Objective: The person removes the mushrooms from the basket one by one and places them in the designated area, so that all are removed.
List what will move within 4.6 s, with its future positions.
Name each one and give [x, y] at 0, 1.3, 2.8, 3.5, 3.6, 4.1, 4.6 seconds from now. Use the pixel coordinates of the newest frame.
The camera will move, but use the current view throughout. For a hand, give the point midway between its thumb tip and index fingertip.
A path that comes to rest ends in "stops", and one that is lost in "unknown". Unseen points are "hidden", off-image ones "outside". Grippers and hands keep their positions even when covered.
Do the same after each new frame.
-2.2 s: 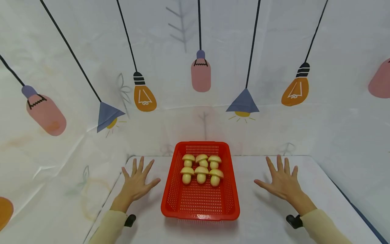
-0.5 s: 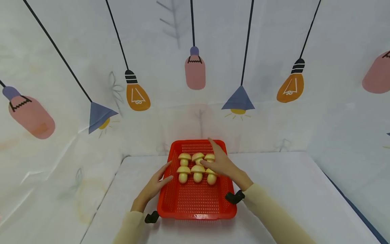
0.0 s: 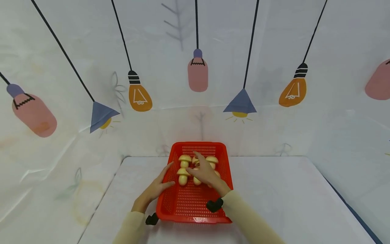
cream toy mushroom: [183, 176] [181, 178] [181, 180] [193, 170] [196, 169] [211, 166] [224, 163]
right hand: [189, 162] [181, 175] [180, 177] [191, 168] [194, 169] [210, 166] [226, 161]

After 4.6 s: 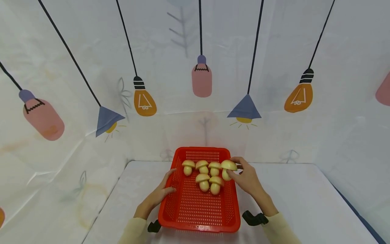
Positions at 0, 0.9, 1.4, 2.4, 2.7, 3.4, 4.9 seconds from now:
cream toy mushroom: [228, 169] [248, 177] [249, 184] stops
right hand: [230, 167] [252, 175] [253, 183] [252, 183] [252, 183] [252, 183] [199, 170]

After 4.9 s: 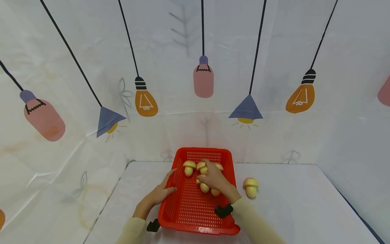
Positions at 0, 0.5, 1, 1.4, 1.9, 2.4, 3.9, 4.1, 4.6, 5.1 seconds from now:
cream toy mushroom: [204, 184] [203, 183] [202, 186] [202, 185] [201, 183] [203, 180] [238, 175] [244, 175] [250, 180] [254, 181]
right hand: [200, 171] [201, 183] [200, 185] [199, 185] [200, 183] [200, 180] [239, 172] [245, 172] [252, 178] [257, 179]

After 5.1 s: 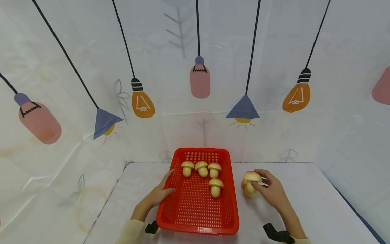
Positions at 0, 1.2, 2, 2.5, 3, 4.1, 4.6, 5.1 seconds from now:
cream toy mushroom: [252, 181] [266, 184] [268, 188] stops
right hand: [255, 179] [270, 183] [271, 186] [270, 185] [270, 186] [269, 186] [269, 184] [276, 175]

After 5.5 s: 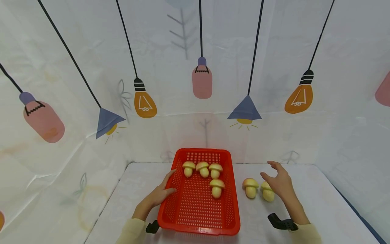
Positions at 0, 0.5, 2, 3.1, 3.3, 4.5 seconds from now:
cream toy mushroom: [217, 188] [217, 188] [217, 188] [208, 195] stops
right hand: [268, 170] [242, 171] [210, 174] [204, 190] [202, 193] [203, 199]

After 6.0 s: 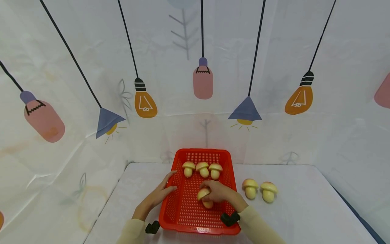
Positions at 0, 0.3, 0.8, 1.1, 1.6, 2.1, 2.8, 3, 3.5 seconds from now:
cream toy mushroom: [205, 197] [205, 197] [204, 195] [204, 191] [211, 184] [217, 182] [227, 177] [230, 176] [237, 176]
right hand: [201, 198] [201, 198] [199, 197] [200, 192] [207, 183] [213, 180] [225, 175] [229, 174] [236, 174]

